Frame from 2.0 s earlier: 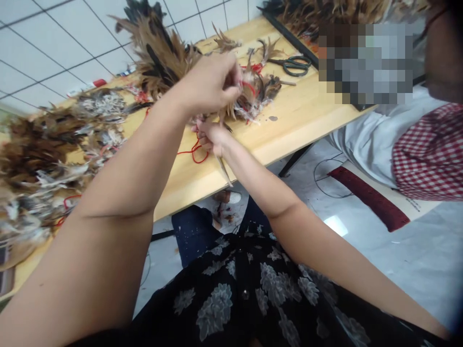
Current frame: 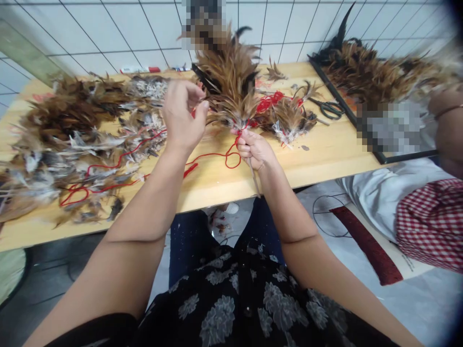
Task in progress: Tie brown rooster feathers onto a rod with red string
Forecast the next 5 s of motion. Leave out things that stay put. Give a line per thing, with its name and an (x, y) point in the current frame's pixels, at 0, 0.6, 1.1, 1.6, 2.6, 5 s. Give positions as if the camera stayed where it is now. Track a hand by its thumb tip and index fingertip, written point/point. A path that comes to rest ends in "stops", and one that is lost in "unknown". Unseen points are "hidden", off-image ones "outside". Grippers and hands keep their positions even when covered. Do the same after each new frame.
brown feather duster on rod: (228, 77) (226, 58) (212, 62) (244, 59) (213, 46) outside
left hand: (219, 106)/(207, 102) (235, 126)/(231, 131) (234, 128)/(229, 132) (238, 127)/(236, 131) (238, 128)/(242, 133) (213, 114)/(219, 81)
right hand: (237, 129)/(234, 133) (239, 129)/(243, 135) (229, 129)/(237, 139) (247, 127)/(242, 127) (252, 123)/(247, 118) (259, 109)/(261, 116)

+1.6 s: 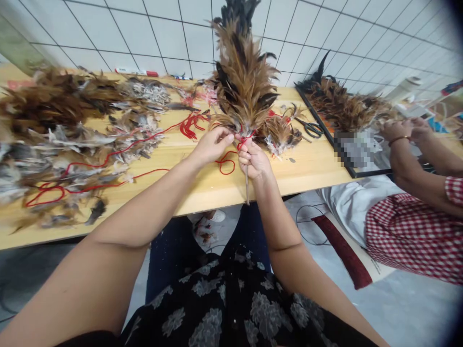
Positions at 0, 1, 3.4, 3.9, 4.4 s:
brown feather duster on rod: (245, 79) (218, 64) (258, 21) (233, 24) (223, 45)
left hand: (235, 136)/(232, 139) (235, 137)/(239, 142) (217, 123)/(221, 95) unknown
right hand: (242, 137)/(238, 137) (248, 134)/(243, 129) (256, 123)/(258, 129) (231, 129)/(242, 136) (237, 115)/(240, 135)

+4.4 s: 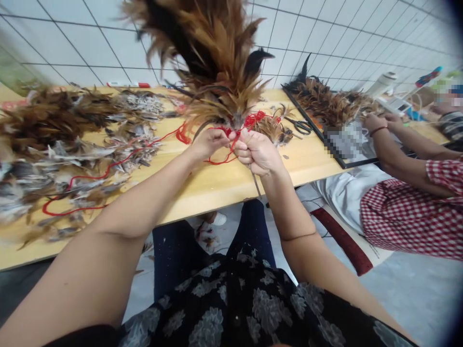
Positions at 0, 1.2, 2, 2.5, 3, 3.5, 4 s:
brown feather duster on rod: (213, 58) (239, 65) (195, 69) (198, 78) (208, 74) (218, 75) (242, 82)
long red string: (221, 159) (236, 149) (217, 165) (215, 164) (214, 164) (213, 165) (220, 160)
left hand: (230, 140)/(223, 145) (235, 146)/(231, 154) (232, 130)/(218, 143) (227, 124)/(215, 135) (231, 127)/(219, 138) (233, 129)/(219, 141) (228, 138)/(228, 143)
right hand: (231, 119)/(234, 137) (256, 121)/(250, 127) (232, 131)/(227, 131) (218, 126)/(222, 141) (218, 124)/(225, 139) (226, 133)/(232, 142) (238, 132)/(239, 137)

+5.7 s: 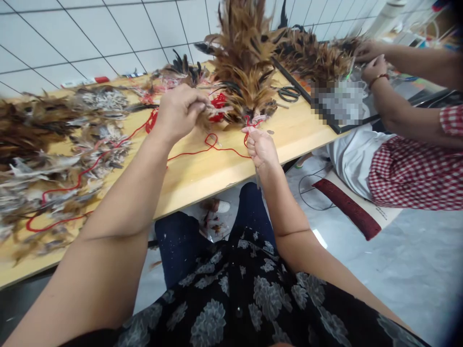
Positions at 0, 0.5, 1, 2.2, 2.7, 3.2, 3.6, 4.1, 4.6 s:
brown feather duster on rod: (245, 58) (184, 63) (205, 65) (167, 77) (163, 78) (161, 74) (194, 40) outside (210, 13)
long red string: (213, 145) (206, 149) (212, 143) (192, 152) (189, 153) (209, 145) (213, 143) (223, 145) (223, 153)
small tuft of brown feathers: (206, 114) (206, 134) (200, 153) stops
left hand: (207, 106)/(211, 105) (211, 122)/(216, 124) (214, 120)/(213, 120) (213, 128)/(213, 132) (211, 130)/(212, 131) (208, 130)/(213, 132) (191, 100)/(178, 86) (225, 138)/(221, 138) (230, 140)/(230, 124)
right hand: (249, 127)/(244, 131) (216, 124)/(221, 135) (223, 122)/(225, 131) (205, 131)/(212, 142) (204, 136)/(214, 145) (206, 128)/(212, 142) (223, 121)/(223, 133) (221, 111)/(224, 125) (223, 107)/(229, 124)

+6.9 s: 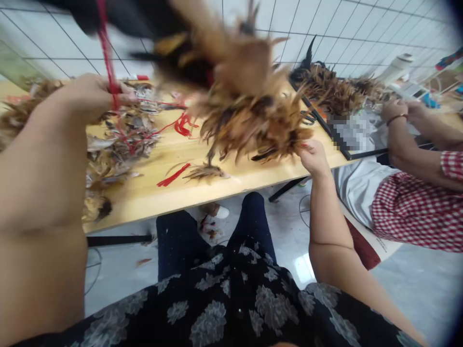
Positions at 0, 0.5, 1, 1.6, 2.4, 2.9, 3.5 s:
brown feather duster on rod: (235, 92) (375, 50) (344, 39) (297, 14) (289, 22) (233, 52) (217, 81)
long red string: (114, 92) (170, 109) (242, 147) (228, 153) (241, 152) (234, 158) (225, 157)
right hand: (290, 144)/(289, 149) (338, 122)/(342, 136) (310, 108)/(311, 130) (268, 107)/(278, 124) (274, 94)/(280, 119) (246, 130)/(254, 137) (237, 149)/(244, 151)

